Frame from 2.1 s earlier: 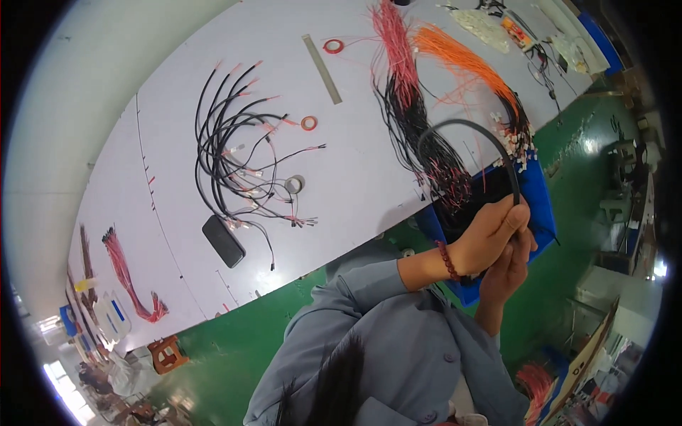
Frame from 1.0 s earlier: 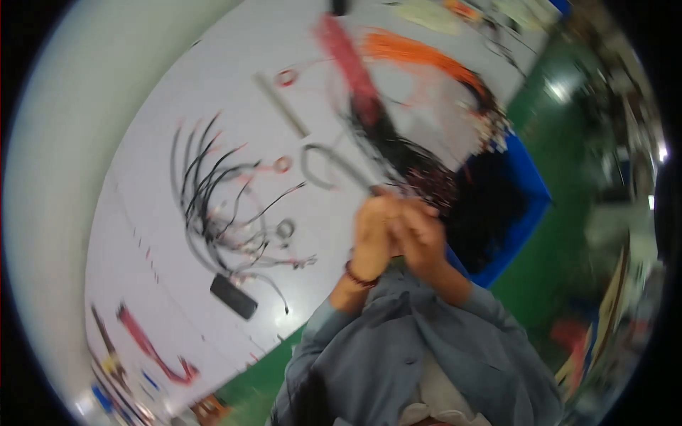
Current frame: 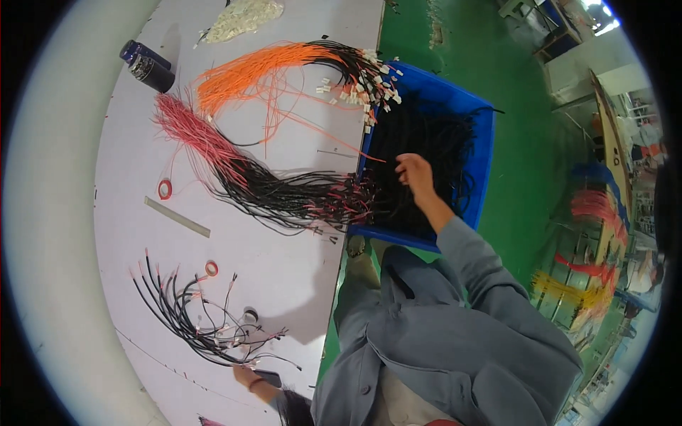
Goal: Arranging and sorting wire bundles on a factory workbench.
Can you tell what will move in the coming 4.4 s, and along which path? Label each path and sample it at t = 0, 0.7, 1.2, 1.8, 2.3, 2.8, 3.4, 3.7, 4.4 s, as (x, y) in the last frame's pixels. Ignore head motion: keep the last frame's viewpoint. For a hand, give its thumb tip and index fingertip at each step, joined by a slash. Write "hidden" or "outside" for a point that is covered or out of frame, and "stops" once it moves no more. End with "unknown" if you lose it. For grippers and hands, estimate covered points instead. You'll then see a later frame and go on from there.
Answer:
black sleeve tube: hidden (452, 126) (220, 234) (208, 270) (245, 263) (251, 175) (418, 180) (531, 237) (490, 316)
orange, pink and black wires: hidden hidden (350, 144) (282, 137) (310, 164) (346, 217) (463, 241) (517, 271) (513, 332)
left hand: (237, 361)/(232, 363) (436, 207)/(424, 182) (279, 244)/(275, 227) (281, 274)/(289, 260) (309, 247)/(321, 235) (316, 190)/(334, 182) (469, 247)/(472, 249) (499, 297)/(490, 301) (450, 333)/(441, 330)
right hand: (403, 159)/(398, 159) (443, 145)/(438, 147) (384, 166)/(382, 165) (282, 135)/(284, 137) (315, 165)/(315, 162) (376, 242)/(375, 240) (462, 292)/(466, 268) (522, 288)/(511, 271) (550, 335)/(545, 333)

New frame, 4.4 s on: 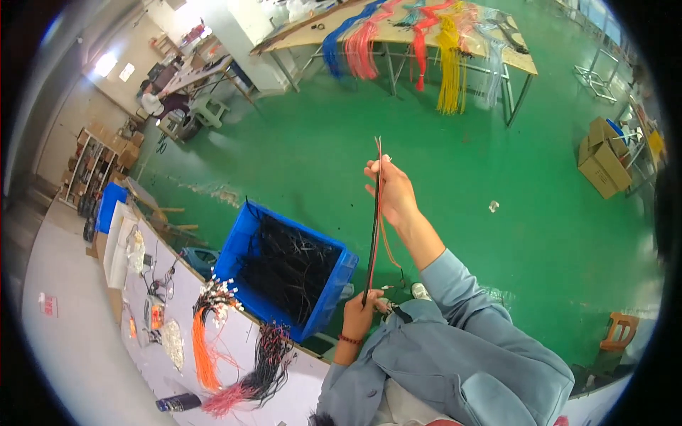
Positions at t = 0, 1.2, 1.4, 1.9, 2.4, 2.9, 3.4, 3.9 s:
black sleeve tube: (374, 240) (294, 291) (291, 264) (278, 283) (280, 286) (281, 278) (289, 261) (293, 279)
orange, pink and black wires: (379, 218) (421, 287) (346, 283) (344, 283) (349, 281) (349, 285) (349, 276) (347, 278)
left hand: (373, 293)/(380, 295) (350, 282)/(353, 278) (350, 282)/(352, 279) (316, 282)/(328, 274) (335, 284)/(335, 276) (337, 282)/(341, 272) (329, 277)/(328, 262) (319, 276)/(325, 269)
right hand: (385, 159)/(375, 174) (347, 289)/(356, 292) (350, 284)/(353, 281) (354, 287)/(348, 285) (356, 284)/(349, 283) (356, 286)/(352, 287) (354, 280)/(353, 277) (356, 284)/(352, 278)

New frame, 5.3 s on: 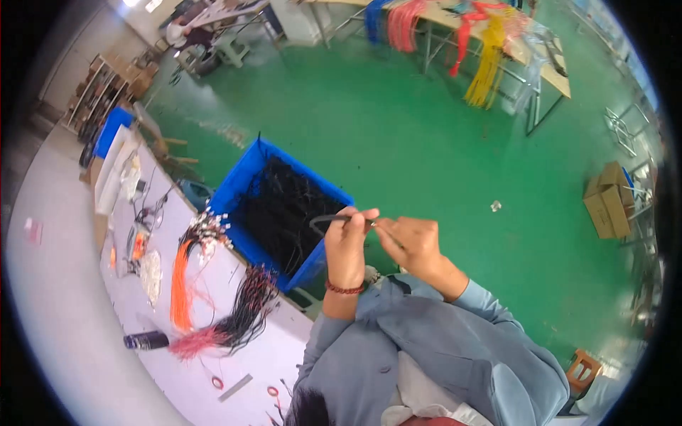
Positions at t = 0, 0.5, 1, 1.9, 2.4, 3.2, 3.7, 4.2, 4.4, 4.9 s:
black sleeve tube: (324, 218) (324, 218) (309, 211) (310, 212) (323, 220) (289, 223) (257, 234) (268, 232) stops
orange, pink and black wires: (384, 230) (383, 231) (379, 230) (368, 227) (371, 231) (359, 233) (340, 237) (338, 237) (357, 234) (356, 236)
left hand: (355, 216)/(360, 213) (354, 221)/(357, 214) (359, 218)/(361, 216) (353, 220)/(356, 216) (374, 229)/(373, 220) (343, 222)/(347, 223) (300, 224)/(306, 223) (300, 225)/(307, 223) (326, 227)/(333, 227) (318, 227)/(324, 227)
right hand: (382, 234)/(381, 225) (379, 233)/(378, 225) (379, 224)/(374, 232) (374, 228)/(365, 222) (377, 211)/(374, 184) (365, 236)/(359, 214) (361, 247)/(351, 240) (356, 240)/(348, 248) (354, 238)/(348, 240) (354, 241)/(348, 235)

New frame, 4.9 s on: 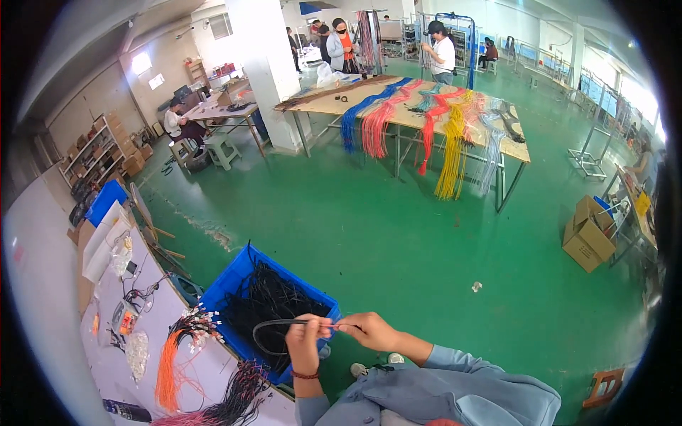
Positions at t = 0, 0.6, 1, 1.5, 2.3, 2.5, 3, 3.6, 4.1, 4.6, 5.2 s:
black sleeve tube: (270, 323) (279, 326) (283, 327) (278, 326) (317, 268) (321, 257) (288, 286) (235, 326) (250, 325) (279, 320) (282, 353)
orange, pink and black wires: (343, 326) (342, 323) (341, 323) (330, 327) (369, 287) (379, 283) (345, 304) (283, 332) (305, 329) (338, 320) (344, 344)
left hand: (310, 320)/(315, 320) (314, 319)/(323, 319) (316, 323)/(322, 321) (300, 322)/(307, 319) (334, 256)/(346, 250) (341, 252)/(355, 247) (294, 281)/(307, 277) (231, 327)/(239, 323) (247, 325)/(258, 322) (285, 316)/(297, 311) (296, 359)/(307, 351)
right hand: (342, 330)/(337, 326) (339, 328)/(335, 328) (333, 331)/(328, 327) (329, 328)/(330, 328) (381, 288)/(380, 288) (391, 284)/(388, 283) (349, 305)/(349, 308) (281, 336)/(287, 335) (300, 335)/(301, 334) (339, 321)/(343, 325) (352, 345)/(355, 351)

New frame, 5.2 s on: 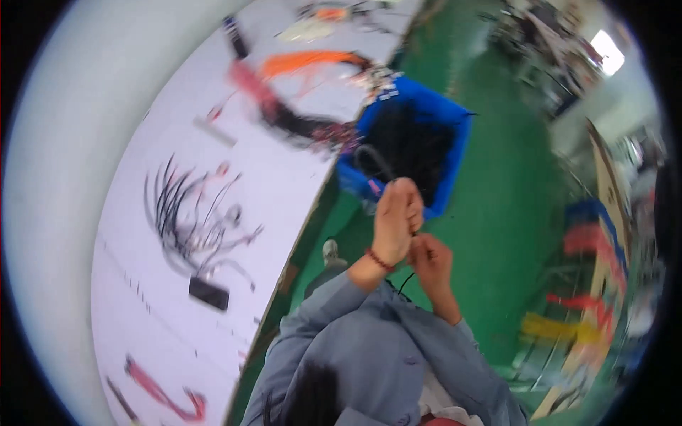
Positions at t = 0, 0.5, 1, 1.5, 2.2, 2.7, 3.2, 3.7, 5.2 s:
black sleeve tube: (384, 167) (286, 115) (147, 244) (147, 244) (147, 244) (147, 244) hidden hidden hidden
orange, pink and black wires: (413, 234) (315, 212) (185, 279) hidden hidden hidden hidden hidden hidden
orange, pink and black wires: hidden hidden hidden (319, 119) (324, 107) (335, 102) (349, 95) (357, 129) (447, 187)
left hand: (400, 183)/(412, 194) (249, 154)/(272, 152) (166, 271)/(160, 273) (289, 152)/(289, 142) (327, 131)/(325, 123) (320, 130)/(314, 121) (328, 130)/(323, 125) (334, 106)/(345, 102) (421, 87)/(427, 93)
right hand: (415, 244)/(410, 247) (328, 226)/(320, 212) (269, 248)/(265, 239) (335, 124)/(335, 123) (329, 108)/(327, 110) (364, 96)/(366, 95) (361, 101)/(361, 102) (369, 136)/(373, 142) (469, 281)/(461, 280)

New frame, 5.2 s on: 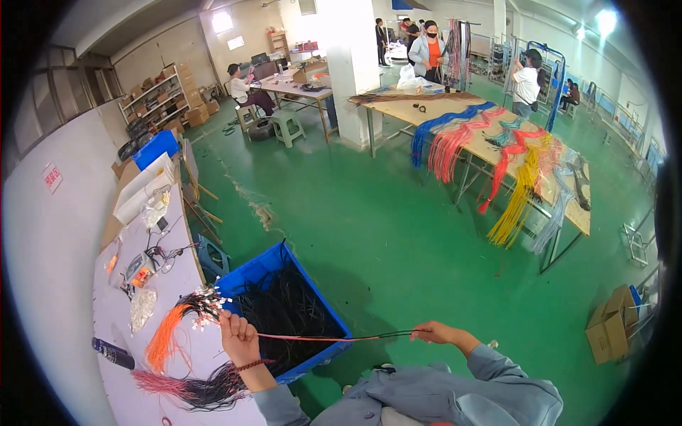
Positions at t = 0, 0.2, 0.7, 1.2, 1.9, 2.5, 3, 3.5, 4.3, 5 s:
orange, pink and black wires: (314, 339) (317, 337) (279, 302) (313, 312) (351, 327) (384, 334) (399, 313) (399, 300) (400, 301) (361, 302)
left hand: (220, 317)/(227, 318) (233, 311)/(239, 312) (292, 301)/(305, 309) (321, 322)/(326, 332) (351, 340)/(359, 339) (378, 309)/(383, 310) (394, 306)/(395, 300) (396, 300)/(394, 290) (392, 298)/(395, 290) (288, 312)/(286, 310)
right hand: (414, 336)/(411, 339) (413, 338)/(413, 342) (357, 323)/(349, 317) (319, 320)/(310, 316) (376, 268)/(366, 268) (387, 277)/(376, 278) (403, 276)/(391, 284) (401, 274)/(391, 281) (397, 291)/(386, 294) (365, 270)/(361, 274)

